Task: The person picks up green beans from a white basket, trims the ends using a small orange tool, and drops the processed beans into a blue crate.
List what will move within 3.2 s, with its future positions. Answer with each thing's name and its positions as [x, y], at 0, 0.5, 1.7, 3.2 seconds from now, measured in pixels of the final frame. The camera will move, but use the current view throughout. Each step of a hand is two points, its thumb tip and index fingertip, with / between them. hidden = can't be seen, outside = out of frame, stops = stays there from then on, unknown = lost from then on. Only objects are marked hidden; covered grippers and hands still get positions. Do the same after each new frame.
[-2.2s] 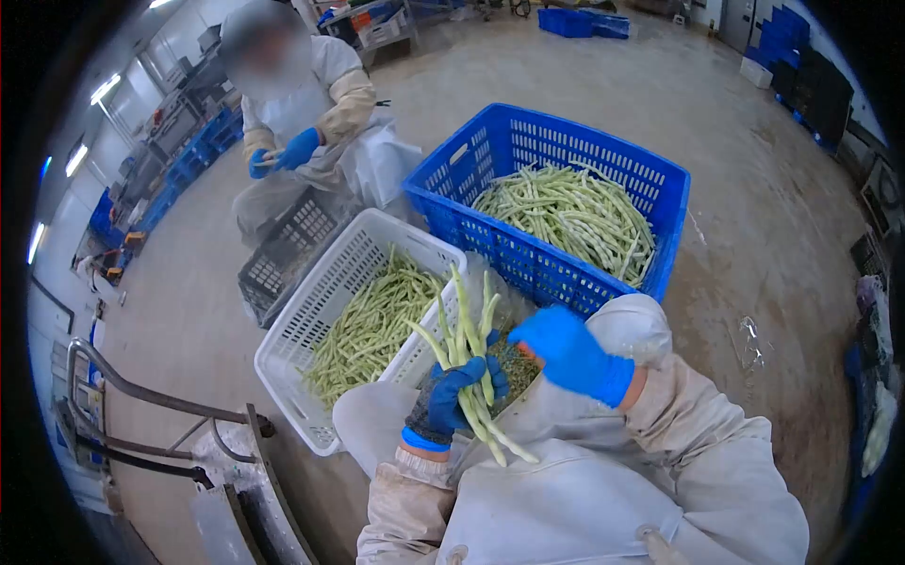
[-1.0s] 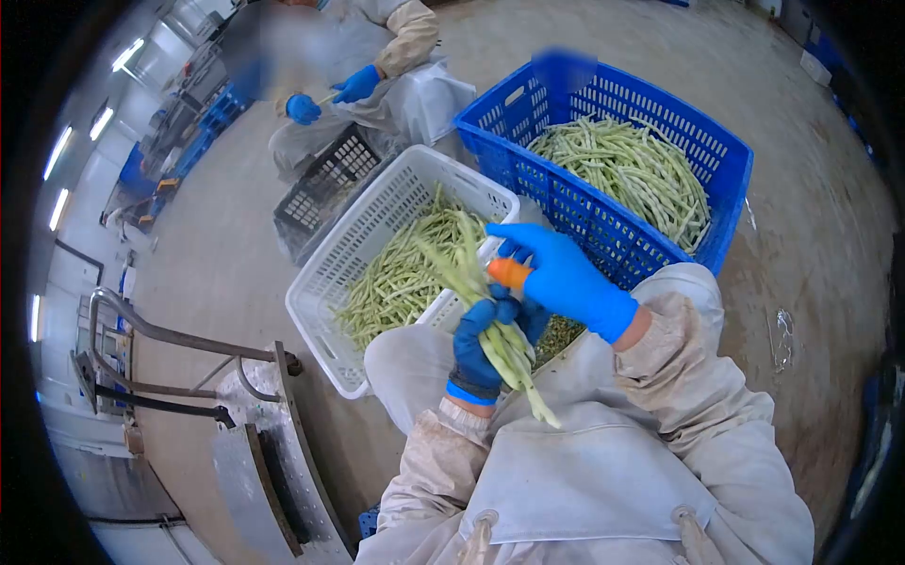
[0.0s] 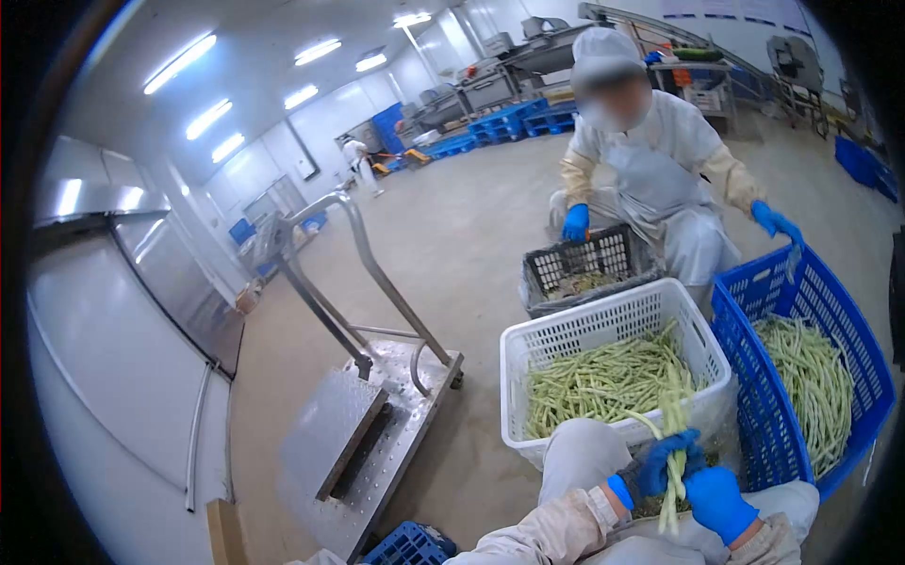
small orange trimming tool: [707, 477] [722, 464] [699, 484] [745, 485]
left hand: [684, 432]/[695, 432] [694, 449]/[701, 451] [664, 417]/[687, 409] [686, 420]/[709, 416]
right hand: [694, 490]/[693, 491] [729, 470]/[725, 459] [696, 477]/[696, 460] [752, 471]/[755, 448]

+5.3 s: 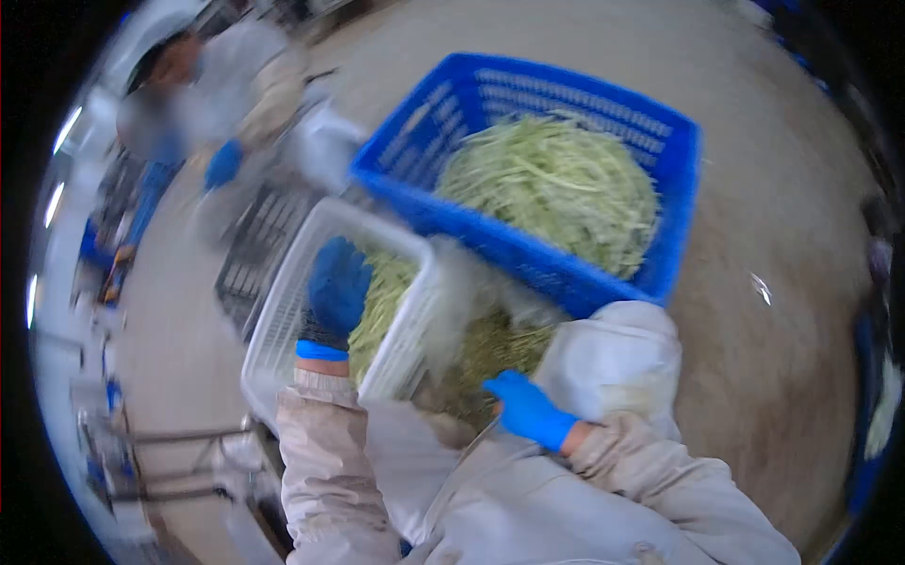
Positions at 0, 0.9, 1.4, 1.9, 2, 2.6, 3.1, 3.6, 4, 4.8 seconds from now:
small bunch of green beans: hidden hidden hidden [330, 389] [297, 386] [260, 340] [316, 352] [338, 345] [334, 364] [330, 365]
small orange trimming tool: hidden [494, 416] [488, 417] [479, 417] [475, 417] [407, 373] [389, 395] [389, 407] [395, 382] [481, 262]
left hand: [342, 266]/[345, 246] [355, 394]/[346, 383] [375, 400]/[373, 392] [338, 399]/[341, 398] [308, 383]/[308, 385] [265, 332]/[273, 319] [323, 345]/[336, 338] [358, 352]/[340, 336] [358, 377]/[362, 358] [344, 365]/[348, 368]
right hand: [499, 404]/[486, 390] [490, 417]/[487, 413] [482, 417]/[481, 415] [473, 418]/[471, 416] [468, 418]/[465, 415] [398, 373]/[381, 351] [392, 391]/[357, 379] [378, 410]/[373, 404] [384, 382]/[380, 377] [471, 252]/[459, 247]

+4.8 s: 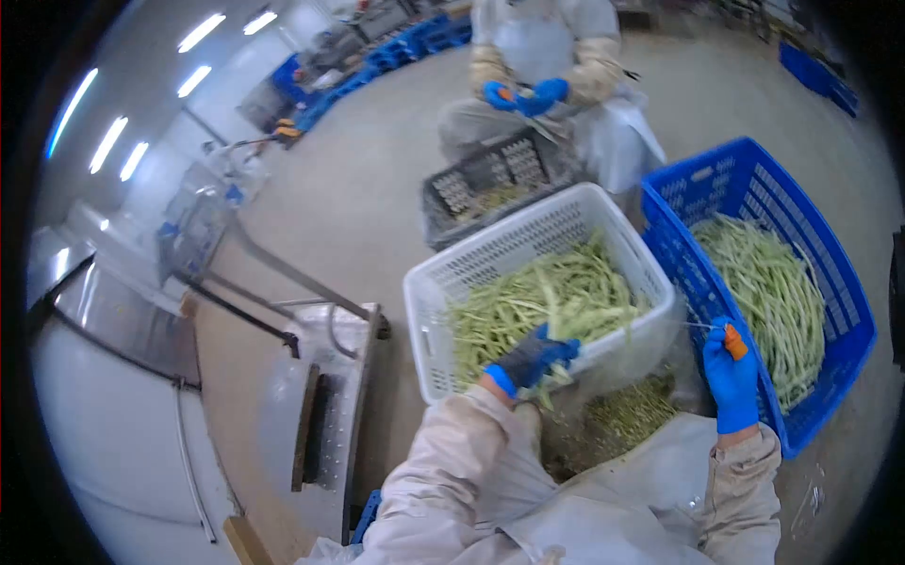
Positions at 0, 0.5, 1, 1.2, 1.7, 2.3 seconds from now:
small bunch of green beans: [561, 336] [513, 303] hidden hidden hidden hidden
small orange trimming tool: [734, 343] [714, 351] [673, 406] [688, 414] [476, 483] hidden
left hand: [578, 346]/[574, 350] [528, 309]/[524, 306] [599, 327]/[596, 314] [675, 388]/[677, 386] [498, 494]/[500, 479] outside
right hand: [733, 331]/[727, 322] [705, 345]/[704, 343] [667, 397]/[664, 387] [677, 408]/[682, 389] [795, 503]/[777, 471] [663, 457]/[655, 450]

